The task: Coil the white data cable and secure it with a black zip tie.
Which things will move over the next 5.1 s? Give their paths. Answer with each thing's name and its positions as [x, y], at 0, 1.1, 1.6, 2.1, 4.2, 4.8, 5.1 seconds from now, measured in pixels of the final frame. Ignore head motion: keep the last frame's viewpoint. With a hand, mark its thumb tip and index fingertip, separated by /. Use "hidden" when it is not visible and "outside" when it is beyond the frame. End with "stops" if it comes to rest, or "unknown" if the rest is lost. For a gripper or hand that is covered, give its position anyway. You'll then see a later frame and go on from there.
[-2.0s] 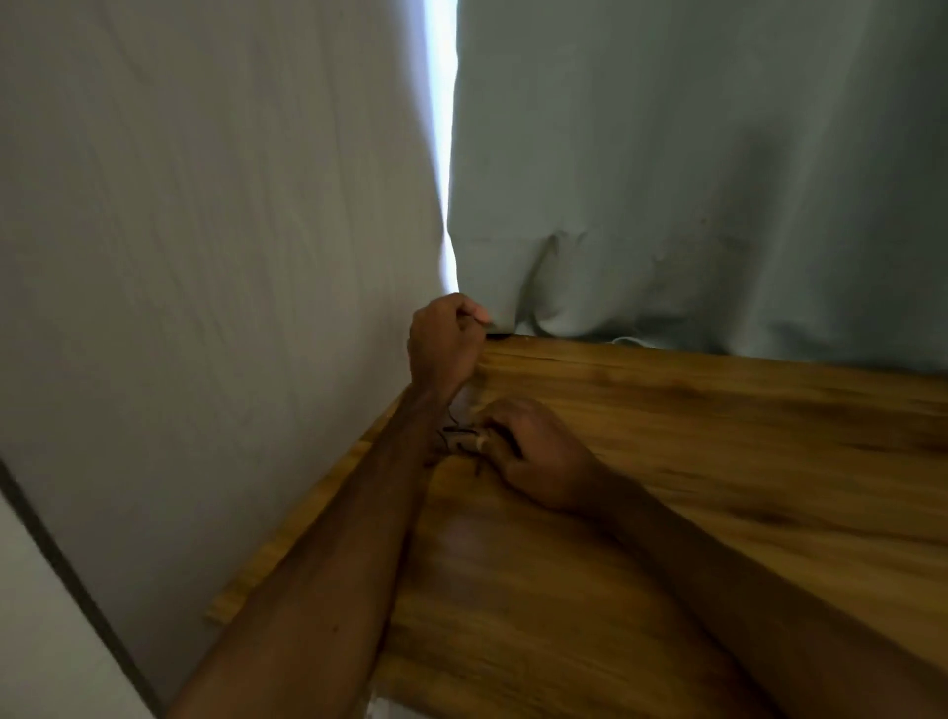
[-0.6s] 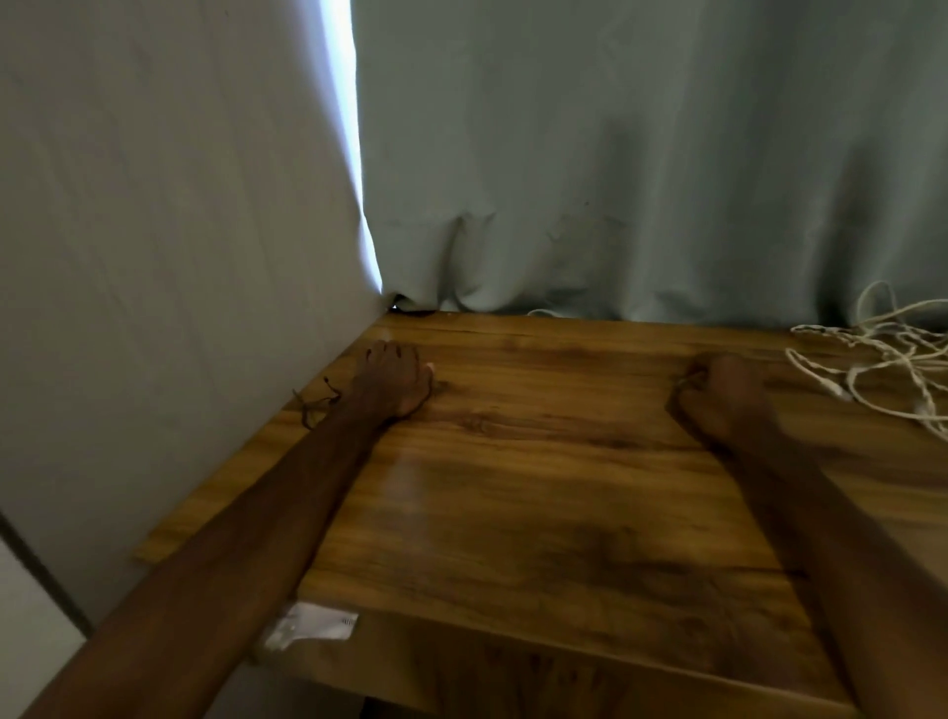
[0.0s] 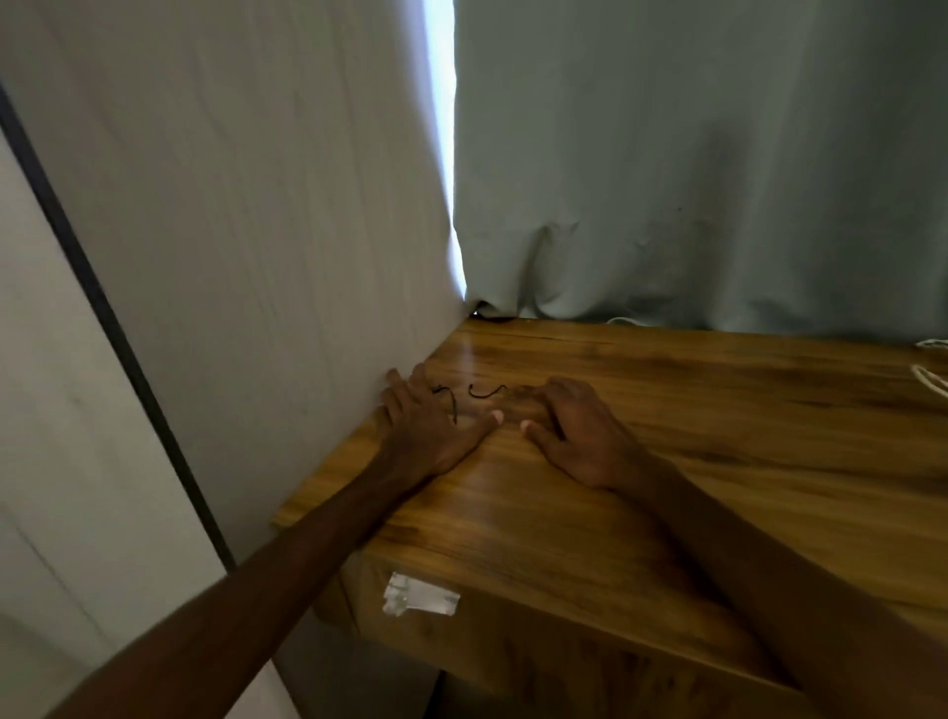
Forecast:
white twisted data cable: [932, 381] outside outside outside [926, 422] [883, 392] [862, 399]
bunch of black zip ties: [441, 399] [461, 377] stops
tangled white cable: [933, 342] [933, 342] [933, 342] [933, 342] outside outside outside
left hand: [504, 415]/[417, 360] [778, 409]/[739, 376] [724, 353]/[752, 374] [649, 268]/[670, 283] [801, 425]/[772, 428] [734, 331]/[742, 375] [748, 321]/[754, 403]
right hand: [522, 426]/[527, 394] [893, 399]/[904, 402] [725, 388]/[724, 395] [847, 367]/[846, 384] outside [804, 387]/[816, 346] [757, 377]/[750, 332]

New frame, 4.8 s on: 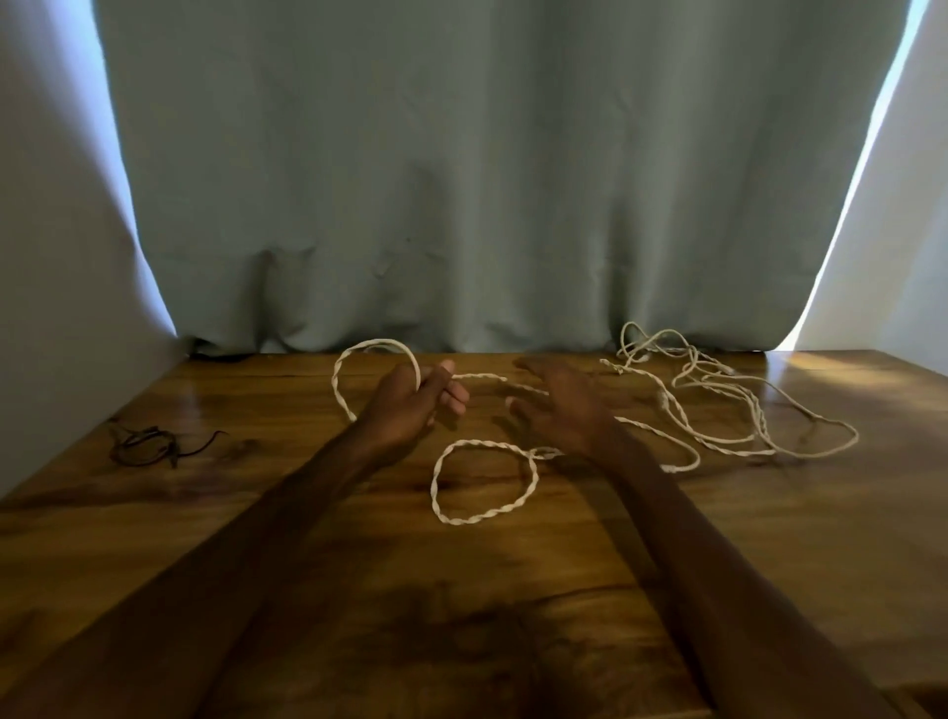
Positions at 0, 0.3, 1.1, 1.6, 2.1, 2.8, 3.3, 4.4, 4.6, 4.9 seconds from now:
white twisted data cable: [481, 437] [482, 449] [508, 452] [525, 441] [511, 451] [519, 467] [527, 485] [517, 483] [523, 487] [541, 468]
left hand: [449, 359]/[463, 398] [456, 349]/[471, 425] [450, 337]/[460, 387] [468, 364]/[501, 363] [415, 384]/[435, 353] [440, 374]/[452, 401] [471, 362]/[488, 390] [403, 352]/[406, 342] [420, 369]/[417, 350] [450, 356]/[464, 406]
right hand: [510, 403]/[518, 365] [472, 400]/[465, 358] [483, 381]/[467, 334] [435, 386]/[442, 383] [419, 419]/[410, 439] [443, 386]/[434, 382] [451, 405]/[439, 393] [421, 420]/[437, 440] [431, 409]/[428, 417] [462, 377]/[463, 377]

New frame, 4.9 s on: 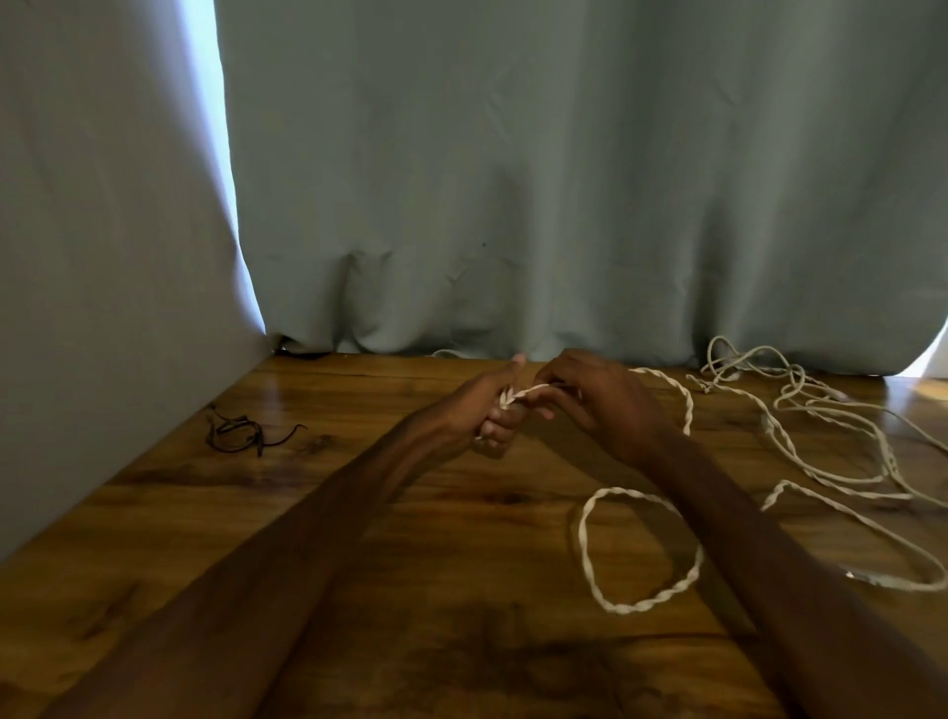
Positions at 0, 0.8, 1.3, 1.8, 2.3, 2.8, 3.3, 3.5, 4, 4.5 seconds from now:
white twisted data cable: [622, 489] [482, 401] [476, 403] [508, 401] [518, 397] [540, 395] [561, 400] [528, 397] [507, 399] [539, 398]
left hand: [526, 364]/[539, 417] [467, 333]/[478, 329] [462, 343]/[487, 334] [508, 357]/[543, 353] [519, 360]/[549, 360] [529, 369]/[541, 411] [494, 350]/[488, 369] [448, 339]/[451, 351] [427, 338]/[441, 350] [520, 349]/[527, 387]
right hand: [539, 386]/[539, 386] [487, 424]/[490, 450] [484, 422]/[490, 443] [499, 418]/[505, 403] [518, 412]/[518, 399] [544, 391]/[530, 370] [544, 407]/[538, 413] [556, 435]/[542, 444] [591, 365]/[576, 441] [529, 433]/[529, 408]

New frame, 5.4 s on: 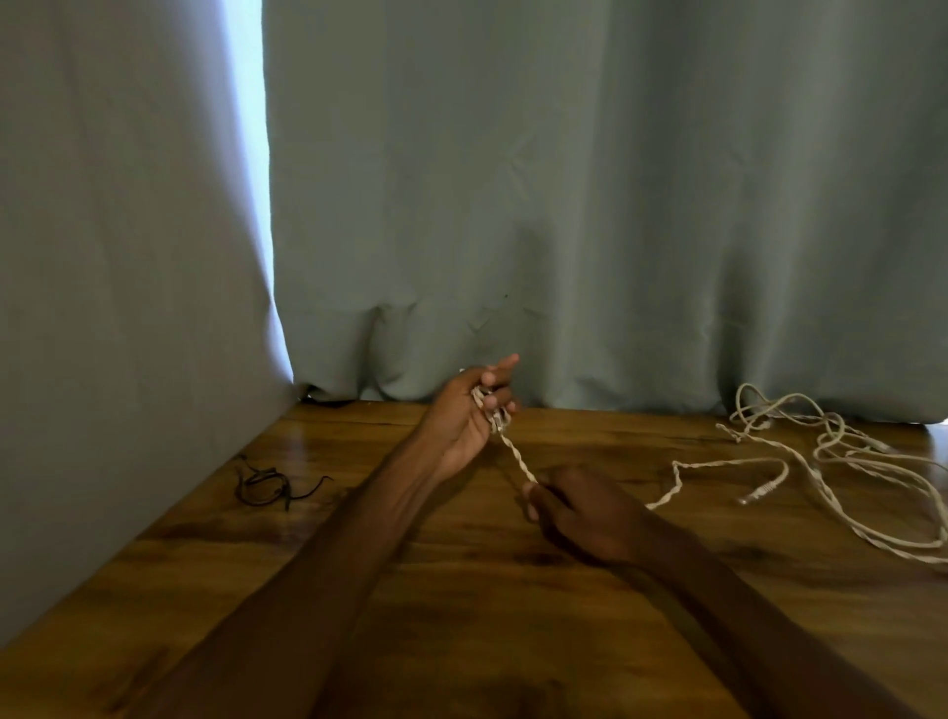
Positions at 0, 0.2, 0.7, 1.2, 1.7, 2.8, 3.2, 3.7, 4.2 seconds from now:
white twisted data cable: [504, 433] [491, 434] [494, 432] [516, 444] [573, 474] [505, 447] [543, 474] [553, 465] [585, 467]
left hand: [496, 375]/[521, 365] [491, 385]/[506, 383] [499, 408]/[524, 419] [519, 430]/[510, 466] [621, 437]/[590, 471] [509, 409]/[521, 425] [571, 436]/[580, 475] [578, 403]/[549, 454] [578, 393]/[567, 454]
right hand: [527, 478]/[534, 515] [522, 508]/[506, 526] [547, 473]/[523, 485] [602, 412]/[585, 441] [616, 416]/[613, 443] [540, 489]/[546, 509] [577, 444]/[565, 446] [574, 420]/[547, 448] [613, 399]/[578, 456]

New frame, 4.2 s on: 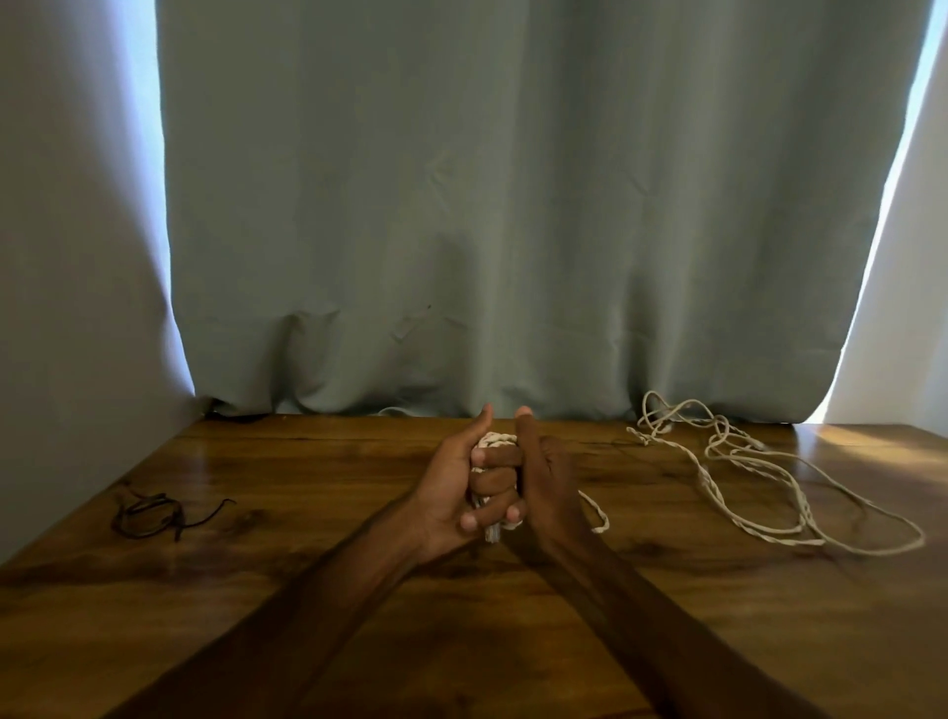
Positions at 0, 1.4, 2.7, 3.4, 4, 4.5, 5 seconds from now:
white twisted data cable: [498, 477] [480, 463] [486, 479] [488, 486] [502, 482] [461, 452] [427, 452]
left hand: [491, 405]/[478, 465] [459, 414]/[457, 432] [500, 416]/[518, 484] [487, 429]/[483, 471] [501, 428]/[492, 465] [435, 393]/[447, 427] [400, 392]/[414, 409]
right hand: [525, 409]/[492, 466] [486, 485]/[483, 507] [531, 416]/[512, 429] [508, 426]/[485, 461] [522, 408]/[505, 470] [474, 483]/[453, 486] [443, 492]/[417, 488]

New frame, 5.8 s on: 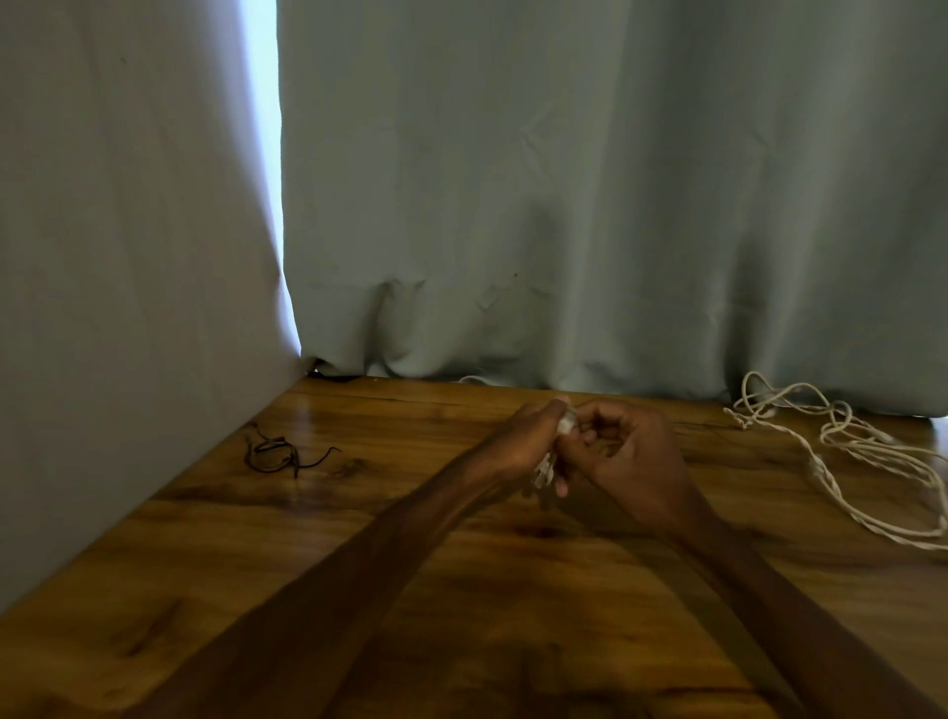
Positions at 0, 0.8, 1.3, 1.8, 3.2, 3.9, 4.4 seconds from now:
white twisted data cable: [554, 449] [561, 491] [566, 483] [570, 465] [306, 355] [382, 426] [401, 431]
single black zip tie: [318, 461] [318, 461] [318, 461] [318, 461] [299, 473] [418, 425] [395, 442]
left hand: [567, 397]/[579, 446] [547, 381]/[572, 445] [557, 386]/[571, 437] [582, 411]/[579, 455] [277, 330]/[305, 343] [371, 389]/[375, 410] [393, 383]/[408, 403]
right hand: [559, 435]/[560, 427] [568, 412]/[560, 454] [583, 396]/[575, 437] [594, 382]/[584, 443] [323, 465]/[314, 468] [438, 432]/[429, 421] [402, 460]/[397, 454]

